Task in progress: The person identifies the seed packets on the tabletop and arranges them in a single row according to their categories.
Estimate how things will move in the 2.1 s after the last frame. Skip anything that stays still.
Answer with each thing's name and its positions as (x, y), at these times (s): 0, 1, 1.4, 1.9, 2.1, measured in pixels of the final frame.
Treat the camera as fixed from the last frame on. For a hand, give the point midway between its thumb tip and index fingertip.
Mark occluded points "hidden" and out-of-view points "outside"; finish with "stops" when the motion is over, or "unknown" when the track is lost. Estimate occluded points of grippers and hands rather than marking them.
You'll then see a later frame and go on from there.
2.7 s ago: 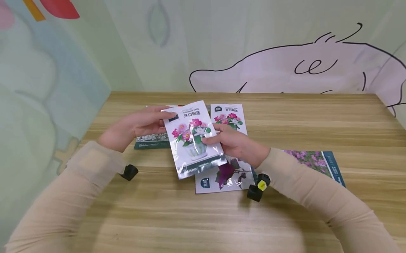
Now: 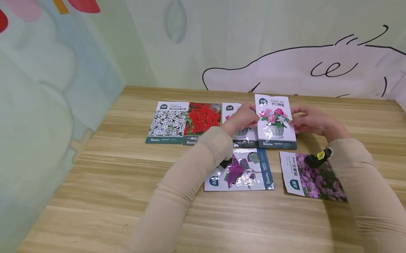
left hand: (250, 116) (250, 118) (249, 119) (241, 108) (231, 102)

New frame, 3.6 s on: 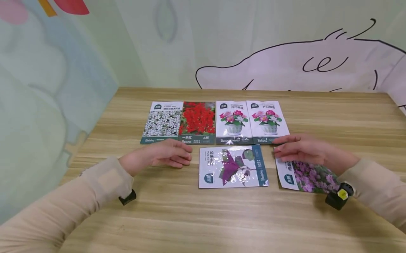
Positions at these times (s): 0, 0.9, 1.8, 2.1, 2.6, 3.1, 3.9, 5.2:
white seed packet with purple perilla leaves: (233, 166) (227, 166) (240, 171) (246, 151) (252, 127) (262, 111) (285, 110) (308, 118)
left hand: (183, 152) (193, 157) (213, 147) (213, 138) (228, 130) (236, 113) (260, 112) (282, 117)
right hand: (268, 145) (252, 152) (238, 163) (243, 147) (250, 127) (270, 111) (288, 112) (310, 118)

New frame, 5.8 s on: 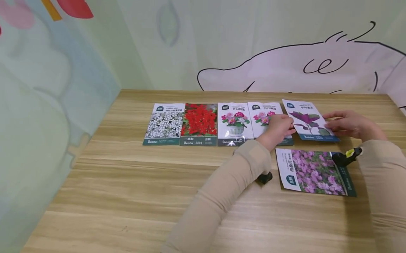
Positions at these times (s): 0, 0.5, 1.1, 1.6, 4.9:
seed packet with purple-pink cosmos flowers: (315, 171) (315, 171) (315, 171) (315, 171) (299, 119)
left hand: (282, 119) (285, 117) (281, 118) (258, 144) (272, 137)
right hand: (309, 121) (313, 122) (318, 125) (331, 142) unknown

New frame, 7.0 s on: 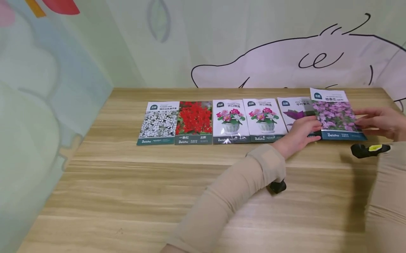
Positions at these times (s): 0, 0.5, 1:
left hand: (310, 119) (323, 122) (326, 124)

